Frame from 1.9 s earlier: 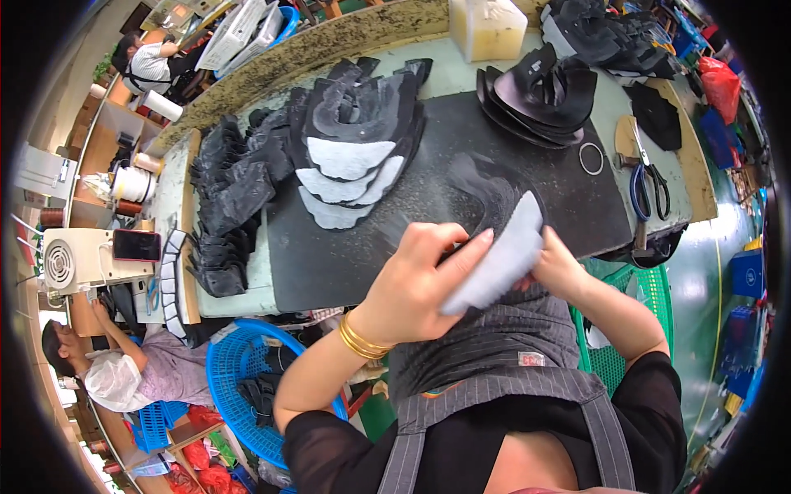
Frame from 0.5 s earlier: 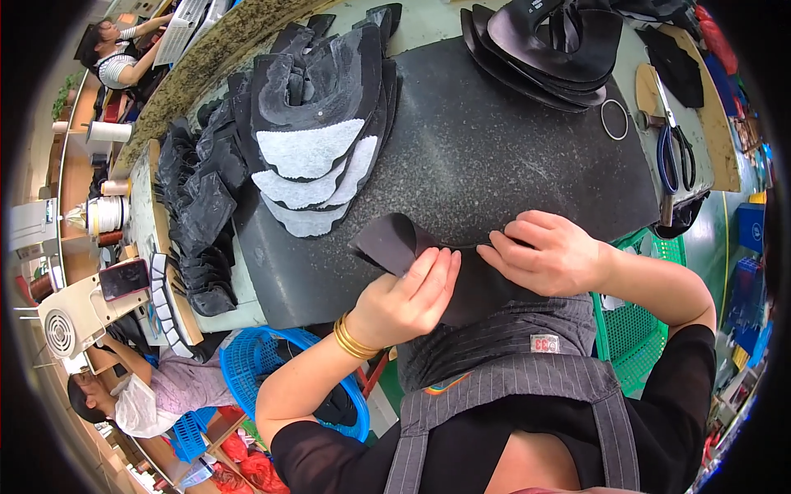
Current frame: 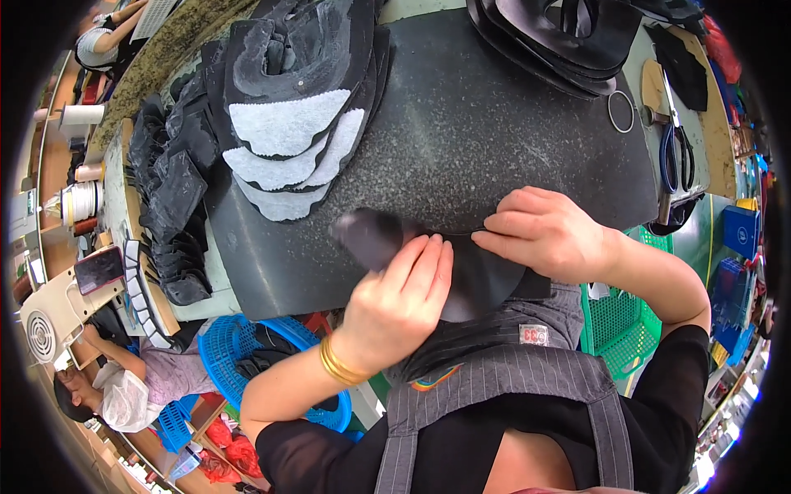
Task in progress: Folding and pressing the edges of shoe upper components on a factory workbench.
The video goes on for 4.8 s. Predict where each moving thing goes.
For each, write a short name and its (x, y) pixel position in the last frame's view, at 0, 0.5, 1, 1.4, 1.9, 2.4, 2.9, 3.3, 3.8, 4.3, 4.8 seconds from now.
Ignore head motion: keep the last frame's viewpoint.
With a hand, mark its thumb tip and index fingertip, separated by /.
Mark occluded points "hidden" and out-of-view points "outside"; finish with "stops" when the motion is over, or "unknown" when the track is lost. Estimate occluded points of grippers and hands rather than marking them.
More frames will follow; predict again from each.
black shoe upper with white toe patch: (463, 272) (450, 250) (436, 223) (443, 223) (439, 229) (444, 202) (461, 227) (455, 222) (454, 210) (466, 217) (475, 207)
left hand: (433, 295)/(443, 251) (446, 293)/(443, 254) (454, 275)/(464, 245) (469, 275)/(480, 247) (477, 279)/(495, 250) (487, 246)/(485, 234) (492, 277)/(503, 255) (490, 272)/(500, 243) (483, 261)/(490, 236) (495, 284)/(493, 248) (533, 233)/(517, 227)
right hand: (517, 257)/(481, 237) (516, 251)/(502, 225) (514, 245)/(512, 218) (544, 250)/(534, 230) (539, 255)/(512, 226) (514, 245)/(518, 233) (550, 257)/(536, 241) (540, 266)/(525, 245) (541, 270)/(524, 248) (542, 271)/(526, 242) (542, 274)/(549, 231)

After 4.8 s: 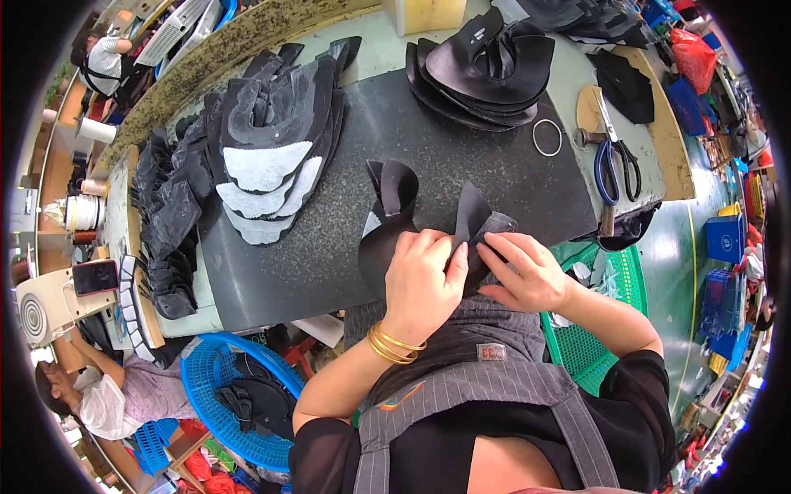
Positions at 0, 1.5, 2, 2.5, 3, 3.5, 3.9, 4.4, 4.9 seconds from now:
black shoe upper with white toe patch: (414, 232) (415, 256) (409, 248) (403, 233) (404, 242) (399, 249) (422, 220) (428, 218) (437, 231)
left hand: (465, 250)/(452, 248) (477, 278)/(481, 249) (465, 285)/(467, 253) (450, 269)/(448, 255) (434, 286)/(444, 261) (417, 303)/(432, 274) (473, 284)/(467, 254) (356, 267)/(364, 237) (353, 285)/(372, 267)
right hand: (483, 290)/(481, 248) (493, 217)/(501, 198) (495, 268)/(482, 238) (490, 272)/(472, 245) (489, 289)/(471, 255) (465, 318)/(456, 267) (462, 210)/(444, 204) (429, 292)/(414, 269) (439, 300)/(408, 273)

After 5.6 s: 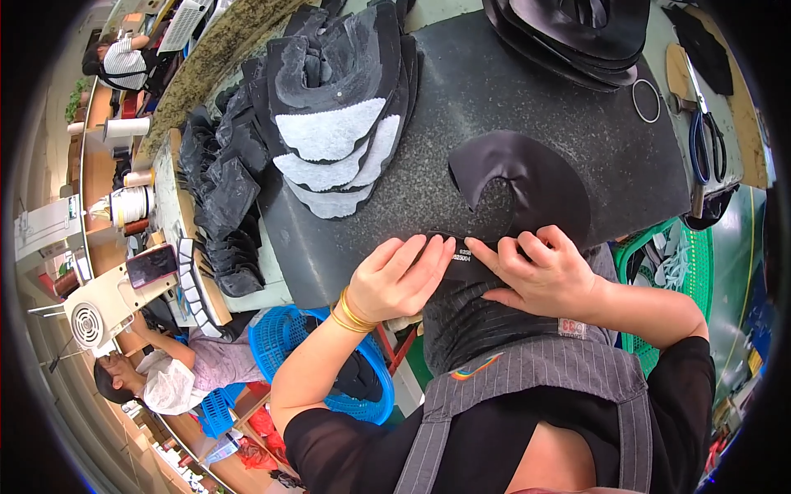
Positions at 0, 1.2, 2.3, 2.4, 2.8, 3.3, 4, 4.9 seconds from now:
black shoe upper with white toe patch: (534, 200) (527, 211) (522, 209) (521, 207) (507, 229) (477, 201) (491, 208) (579, 11)
black shoe upper with white toe patch: (330, 91) (330, 91) (330, 91) (330, 91) (330, 91) (330, 91) (330, 91) (346, 79)
left hand: (431, 260)/(444, 244) (511, 274)/(503, 237) (469, 249)/(493, 222) (472, 249)/(491, 225) (459, 269)/(482, 249) (440, 294)/(435, 267) (437, 218)/(446, 186) (376, 100)/(353, 78)
right hand: (489, 293)/(469, 244) (525, 295)/(527, 213) (536, 290)/(526, 182) (540, 285)/(529, 183) (547, 250)/(500, 205) (517, 271)/(494, 214) (536, 217)/(519, 198) (419, 98)/(411, 86)

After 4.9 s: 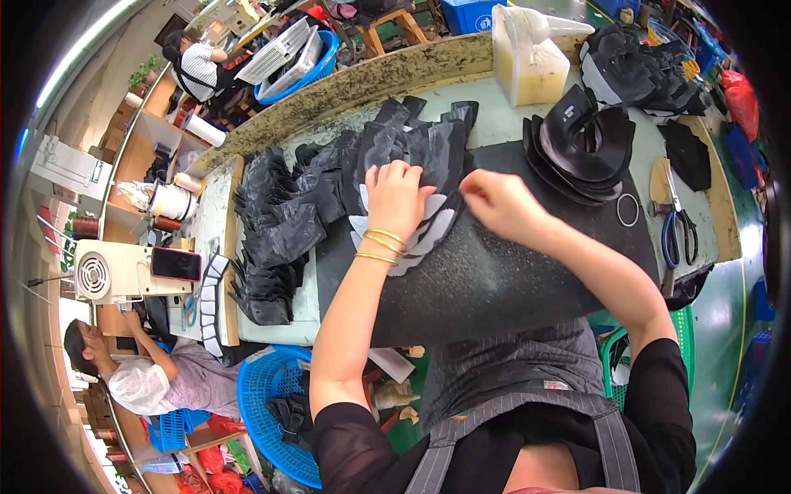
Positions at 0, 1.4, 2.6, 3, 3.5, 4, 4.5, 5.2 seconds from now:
black shoe upper with white toe patch: (414, 170) (541, 339) (501, 325) (506, 324) (493, 310) (489, 305) (486, 307) (490, 297)
left hand: (431, 193)/(418, 171) (505, 374)/(532, 358) (481, 326)/(495, 310) (482, 329)/(495, 310) (467, 338)/(481, 310) (497, 341)/(508, 312) (520, 340)/(527, 314) (539, 304)/(538, 295)
right hand: (468, 200)/(463, 189) (551, 279)/(519, 290) (546, 323)/(525, 309) (545, 323)/(527, 306) (548, 322)/(537, 301) (558, 324)/(547, 309) (565, 313)/(549, 303) (566, 300)/(562, 277)

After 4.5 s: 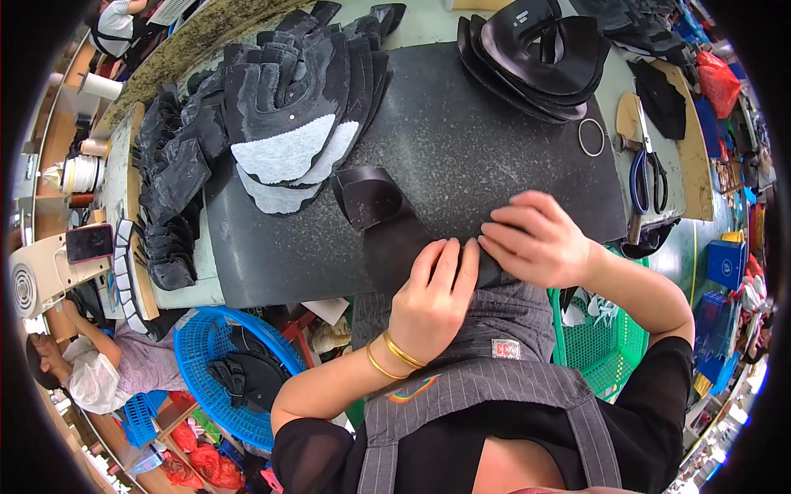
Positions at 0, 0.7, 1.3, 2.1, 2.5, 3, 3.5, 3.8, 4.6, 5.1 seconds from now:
black shoe upper with white toe patch: (408, 245) (411, 232) (405, 236) (414, 243) (414, 244) (414, 244) (412, 247) (411, 247) (410, 235) (414, 223)
left hand: (455, 286)/(462, 254) (478, 241)/(476, 230) (480, 257)/(489, 235) (489, 269)/(492, 244) (488, 269)/(491, 242) (487, 266)/(492, 244) (485, 269)/(491, 245) (484, 278)/(488, 252) (440, 297)/(453, 247) (430, 268)/(445, 242)
right hand: (511, 253)/(491, 241) (513, 236)/(507, 208) (514, 239)/(514, 221) (530, 247)/(512, 222) (527, 246)/(509, 220) (531, 250)/(516, 226) (531, 248)/(514, 221) (533, 255)/(515, 226) (493, 297)/(476, 258) (480, 290)/(469, 259)

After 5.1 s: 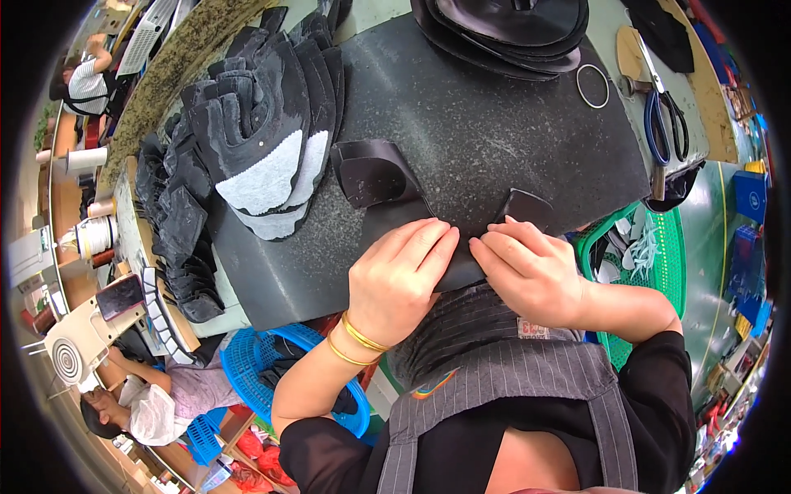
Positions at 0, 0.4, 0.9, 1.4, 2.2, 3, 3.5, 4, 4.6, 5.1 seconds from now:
black shoe upper with white toe patch: (414, 220) (419, 234) (432, 238) (490, 175) (475, 185) (491, 203) (494, 208) (498, 206) (500, 207) (495, 203)
left hand: (438, 264)/(449, 235) (431, 281)/(439, 249) (409, 292)/(429, 258) (452, 252)/(449, 201) (452, 301)/(439, 267) (376, 250)/(401, 236) (369, 260)/(387, 242) (370, 249)/(385, 230) (369, 245)/(385, 221) (364, 250)/(381, 218)
right hand: (496, 278)/(477, 249) (500, 279)/(483, 250) (479, 301)/(465, 250) (476, 259)/(463, 227) (461, 256)/(445, 229) (446, 281)/(432, 243) (437, 294)/(420, 246) (436, 292)/(419, 244) (436, 294)/(413, 236) (427, 301)/(398, 227)

